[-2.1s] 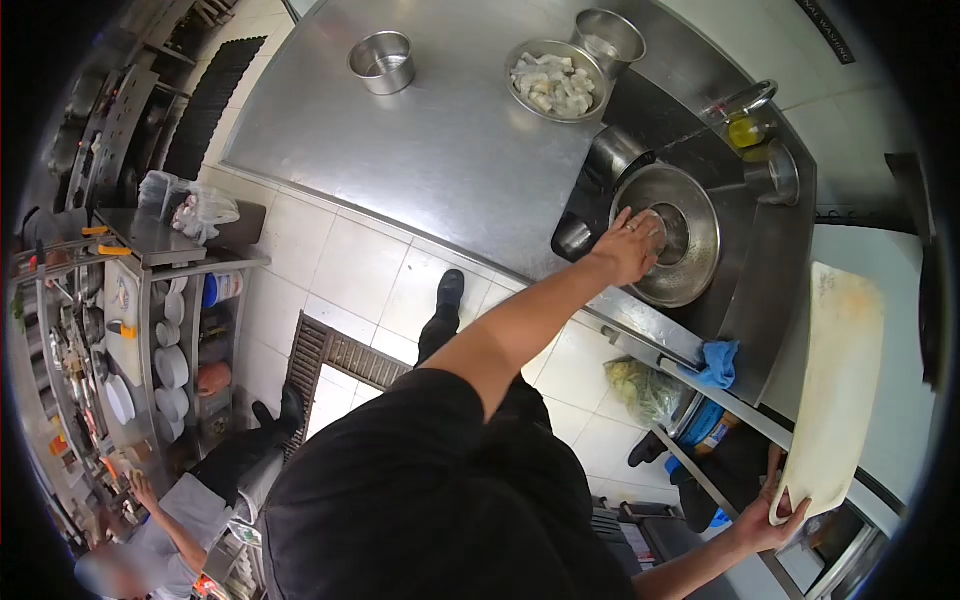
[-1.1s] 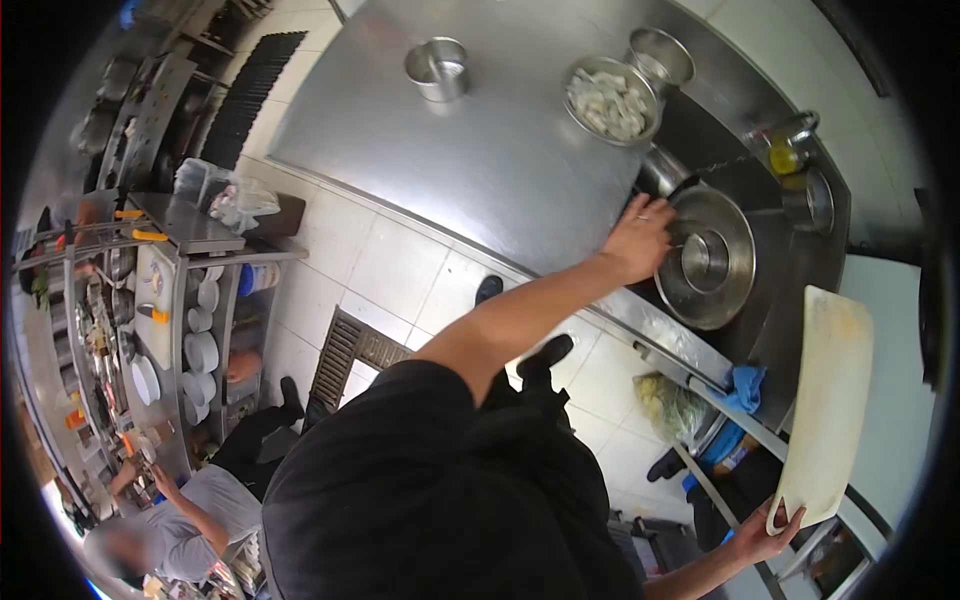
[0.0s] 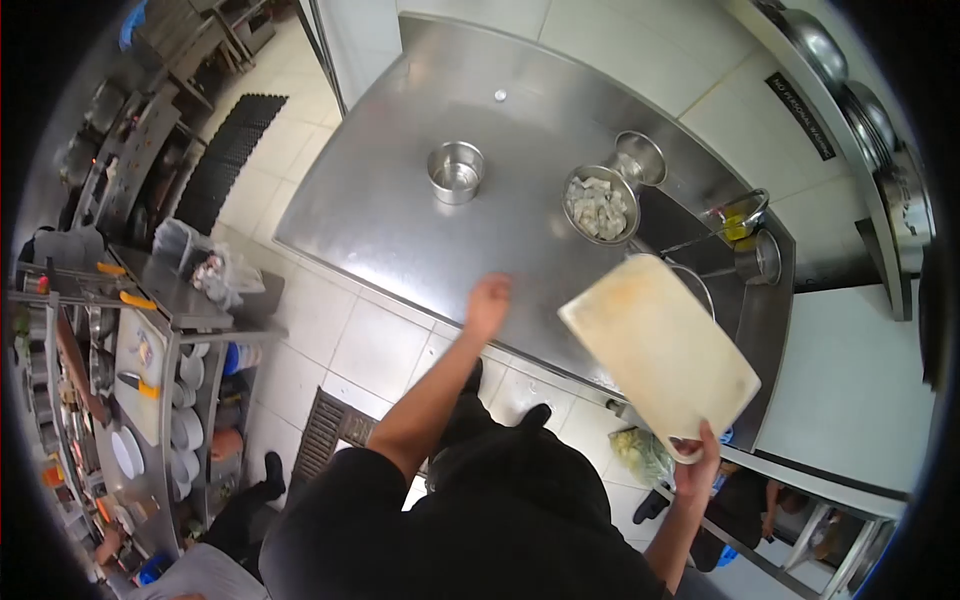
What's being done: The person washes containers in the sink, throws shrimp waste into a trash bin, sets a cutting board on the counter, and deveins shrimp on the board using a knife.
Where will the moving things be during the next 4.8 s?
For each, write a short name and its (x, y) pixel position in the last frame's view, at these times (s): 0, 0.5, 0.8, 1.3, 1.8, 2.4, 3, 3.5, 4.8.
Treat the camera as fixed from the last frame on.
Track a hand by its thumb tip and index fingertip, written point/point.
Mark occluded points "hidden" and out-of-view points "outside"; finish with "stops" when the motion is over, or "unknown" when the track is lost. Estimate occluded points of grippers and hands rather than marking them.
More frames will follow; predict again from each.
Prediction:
cream plastic cutting board: (660, 352) (532, 296) (532, 298) (543, 296) (553, 268) (527, 295) (528, 288) (523, 293) (529, 296)
orange-handled chef's knife: (141, 385) (141, 385) (141, 385) (141, 385) (141, 385) (141, 385) (141, 385) (141, 385) (99, 314)
left hand: (501, 286)/(506, 280) (465, 301)/(449, 276) (488, 325)/(461, 282) (483, 268)/(468, 262) (478, 184)/(478, 220) (523, 323)/(506, 273) (519, 323)/(504, 273) (462, 319)/(443, 282) (93, 305)/(95, 309)
right hand: (705, 427)/(700, 412) (588, 345)/(593, 353) (581, 343)/(603, 316) (625, 320)/(625, 304) (645, 288)/(641, 290) (602, 292)/(608, 296) (533, 299)/(540, 265) (530, 304)/(536, 269) (387, 283)/(391, 268)

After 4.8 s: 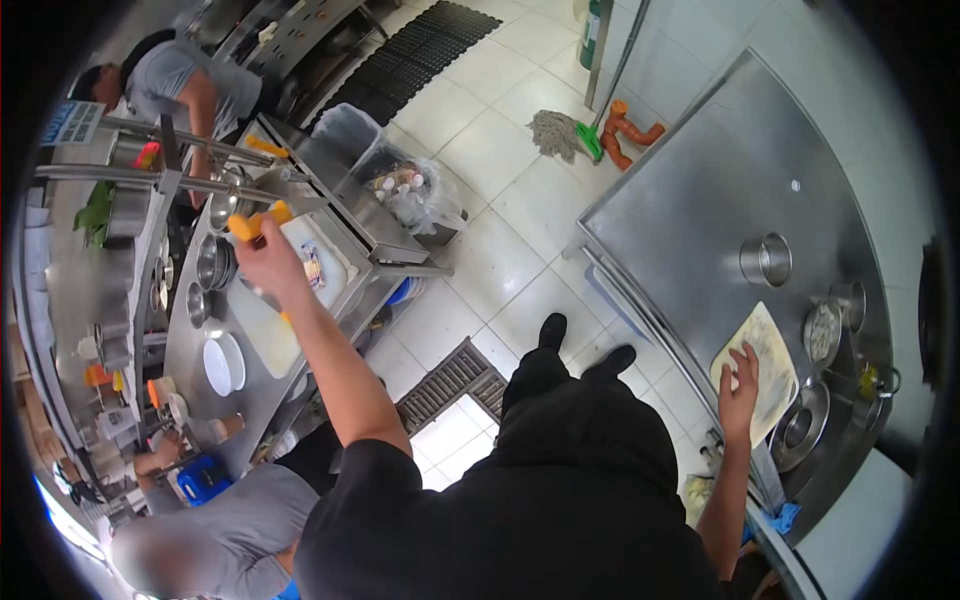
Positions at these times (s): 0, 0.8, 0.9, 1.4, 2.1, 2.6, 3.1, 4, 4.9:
orange-handled chef's knife: (262, 223) (792, 416) (795, 435) (761, 449) (774, 426) (795, 420) (795, 420) (788, 414) (787, 451)
raw peeled shrimp: hidden hidden hidden hidden (842, 332) (858, 395) (838, 429) (762, 363) (764, 375)
raw peeled shrimp: hidden hidden hidden hidden hidden (847, 409) (824, 395) (782, 371) (782, 371)
left hand: (265, 216)/(263, 219) (747, 421)/(753, 414) (752, 433)/(753, 428) (821, 362)/(818, 350) (839, 339)/(839, 328) (855, 398)/(855, 389) (835, 430)/(836, 420) (754, 380)/(762, 369) (757, 381)/(764, 374)
right hand: (728, 367)/(733, 353) (780, 422)/(772, 409) (785, 441)/(780, 431) (758, 467)/(757, 459) (771, 444)/(772, 441) (850, 428)/(850, 416) (833, 439)/(832, 436) (772, 419)/(777, 410) (766, 454)/(769, 451)

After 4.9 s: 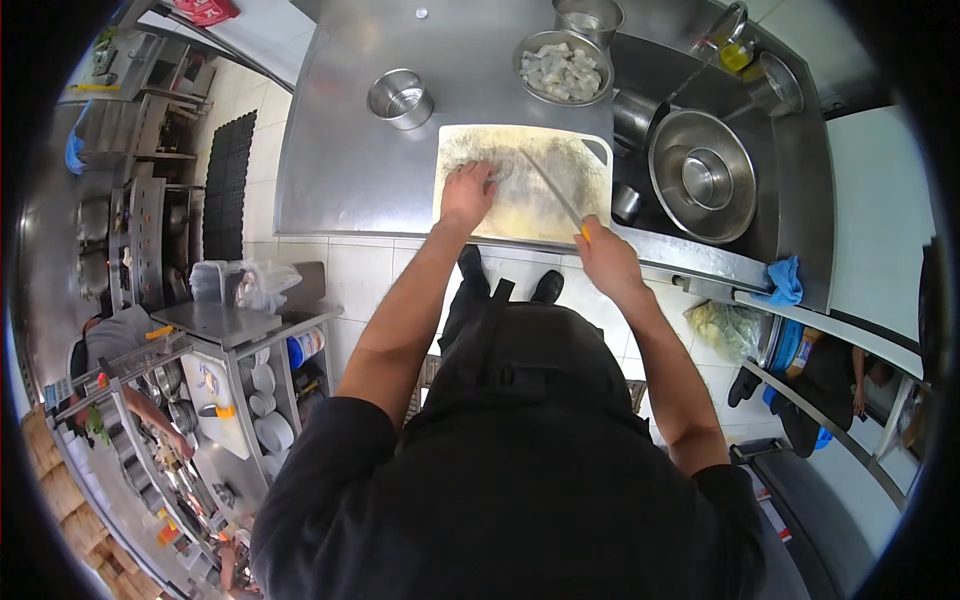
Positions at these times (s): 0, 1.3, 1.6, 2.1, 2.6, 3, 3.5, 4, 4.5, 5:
orange-handled chef's knife: (571, 214) (546, 214) (537, 215) (532, 226) (527, 229) (530, 251) (562, 252) (557, 248) (539, 248) (539, 249)
raw peeled shrimp: (494, 174) (491, 177) (489, 177) (489, 176) (487, 178) (487, 181) (490, 173) (488, 175) (479, 181) (467, 179)
left hand: (493, 186)/(492, 174) (484, 185)/(486, 177) (486, 187)/(486, 179) (485, 186)/(482, 180) (486, 186)/(481, 180) (486, 187)/(480, 185) (484, 189)/(486, 168) (478, 186)/(491, 173) (472, 192)/(468, 185) (459, 190)/(457, 184)
right hand: (580, 241)/(591, 233) (555, 226)/(565, 237) (539, 224)/(548, 235) (534, 232)/(543, 241) (529, 238)/(539, 246) (530, 263)/(540, 271) (564, 269)/(575, 278) (559, 264)/(572, 273) (541, 261)/(552, 270) (541, 262)/(553, 272)

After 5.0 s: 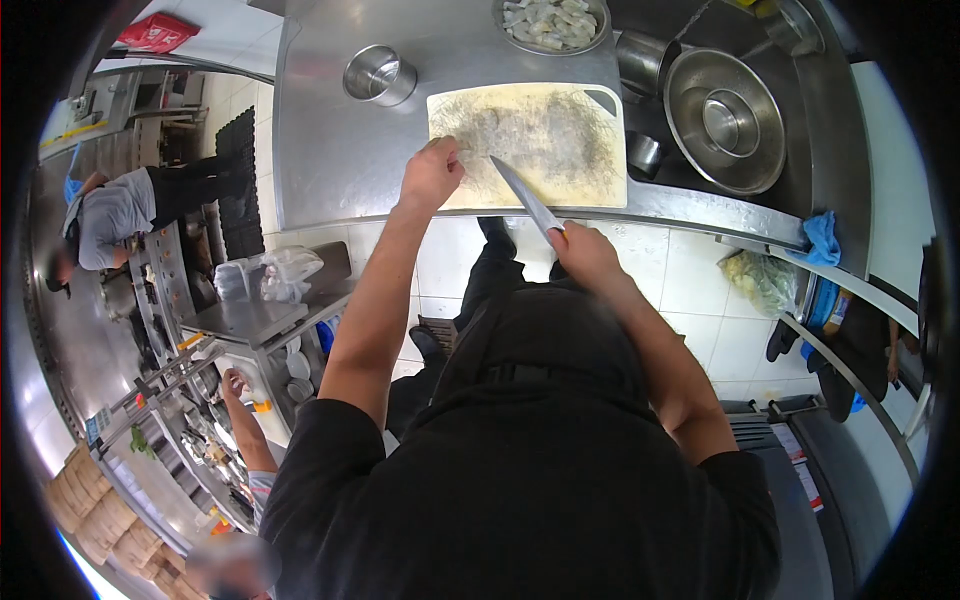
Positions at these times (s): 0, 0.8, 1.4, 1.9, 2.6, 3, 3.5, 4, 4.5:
orange-handled chef's knife: (546, 220) (617, 211) (550, 150) (537, 176) (561, 202) (539, 198) (559, 185) (603, 178) (600, 197)
raw peeled shrimp: (461, 150) (376, 82) hidden hidden hidden hidden hidden hidden hidden
raw peeled shrimp: (485, 122) (485, 122) (493, 109) (492, 117) (493, 120) (490, 119) (489, 120) (384, 71) hidden
left hand: (454, 163)/(450, 157) (390, 88)/(380, 80) (490, 118)/(490, 111) (489, 122)/(484, 118) (485, 124)/(491, 114) (480, 120)/(491, 105) (480, 128)/(484, 113) (394, 82)/(384, 73) (442, 49)/(440, 33)
right hand: (552, 232)/(567, 240) (621, 227)/(631, 238) (557, 156)/(566, 165) (543, 185)/(552, 192) (567, 216)/(579, 223) (548, 209)/(557, 217) (562, 200)/(574, 209) (605, 192)/(611, 201) (607, 215)/(617, 223)

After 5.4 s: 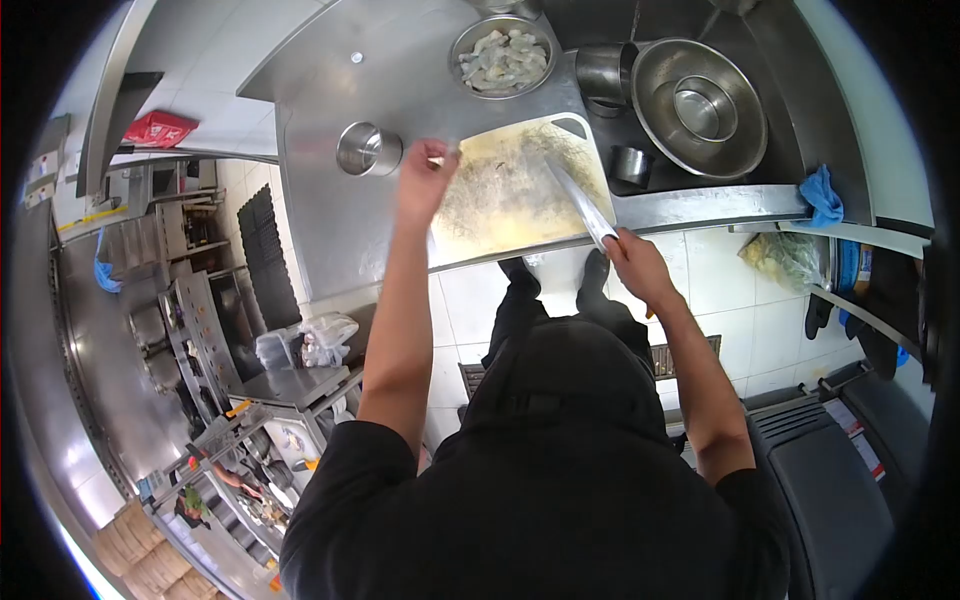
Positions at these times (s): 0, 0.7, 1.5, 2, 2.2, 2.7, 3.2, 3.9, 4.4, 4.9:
orange-handled chef's knife: (598, 228) (529, 222) (535, 218) (525, 218) (512, 216) (513, 227) (520, 245) (528, 259) (530, 254) (542, 243)
raw peeled shrimp: (451, 151) (469, 195) (464, 195) (469, 197) (470, 197) (467, 200) stops
left hand: (457, 154)/(445, 149) (472, 202)/(464, 193) (466, 200)/(455, 197) (464, 205)/(463, 200) (466, 206)/(464, 200) (467, 206)/(463, 201) (466, 209)/(460, 207) (465, 213)/(461, 212) (459, 209)/(468, 193) (461, 216)/(458, 207)
right hand: (606, 241)/(615, 249) (546, 245)/(551, 232) (552, 239)/(558, 230) (533, 219)/(546, 229) (518, 218)/(529, 227) (519, 231)/(530, 235) (530, 256)/(543, 259) (539, 272)/(553, 277) (541, 267)/(556, 270) (550, 257)/(566, 261)

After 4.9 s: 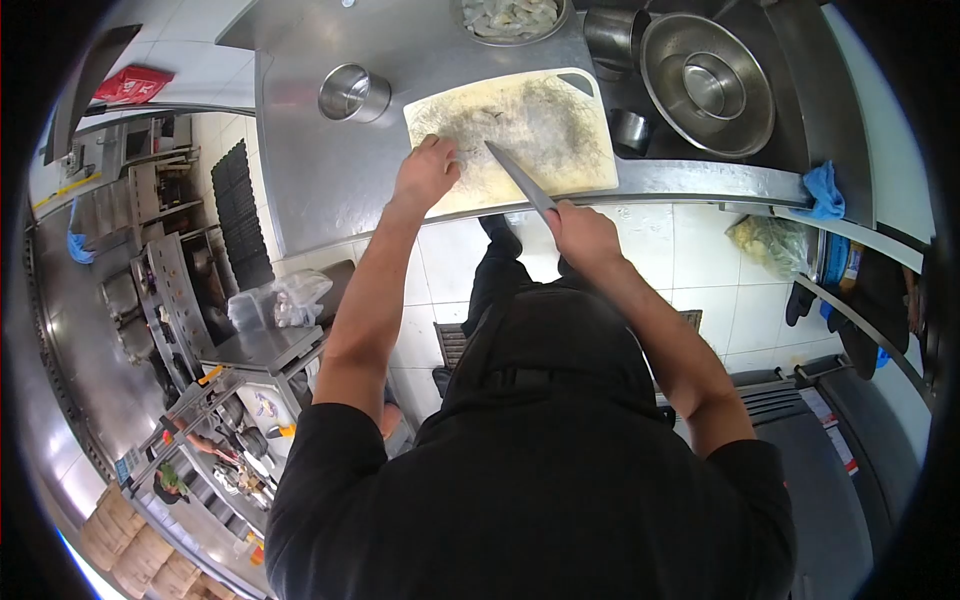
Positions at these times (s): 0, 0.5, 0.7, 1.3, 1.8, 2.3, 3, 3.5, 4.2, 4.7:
orange-handled chef's knife: (540, 199) (532, 188) (535, 189) (554, 182) (548, 194) (583, 183) (590, 184) (546, 170) (507, 146) (534, 171)
raw peeled shrimp: (456, 154) (450, 154) (435, 153) (485, 145) (481, 147) (337, 98) hidden hidden hidden hidden
raw peeled shrimp: (459, 124) (459, 124) (459, 124) (459, 124) (459, 124) (459, 124) (474, 119) (472, 148) stops
left hand: (452, 166)/(449, 156) (442, 167)/(444, 157) (427, 167)/(431, 158) (475, 157)/(483, 152) (467, 163)/(475, 156) (340, 111)/(343, 101) (479, 131)/(480, 115) (470, 157)/(457, 146) (473, 154)/(469, 150) (471, 156)/(467, 150)
right hand: (548, 214)/(563, 220) (541, 201)/(555, 207) (544, 202)/(559, 207) (567, 202)/(582, 207) (559, 209)/(575, 213) (592, 201)/(606, 208) (598, 203)/(612, 209) (559, 184)/(570, 187) (515, 150)/(530, 152) (545, 179)/(561, 182)

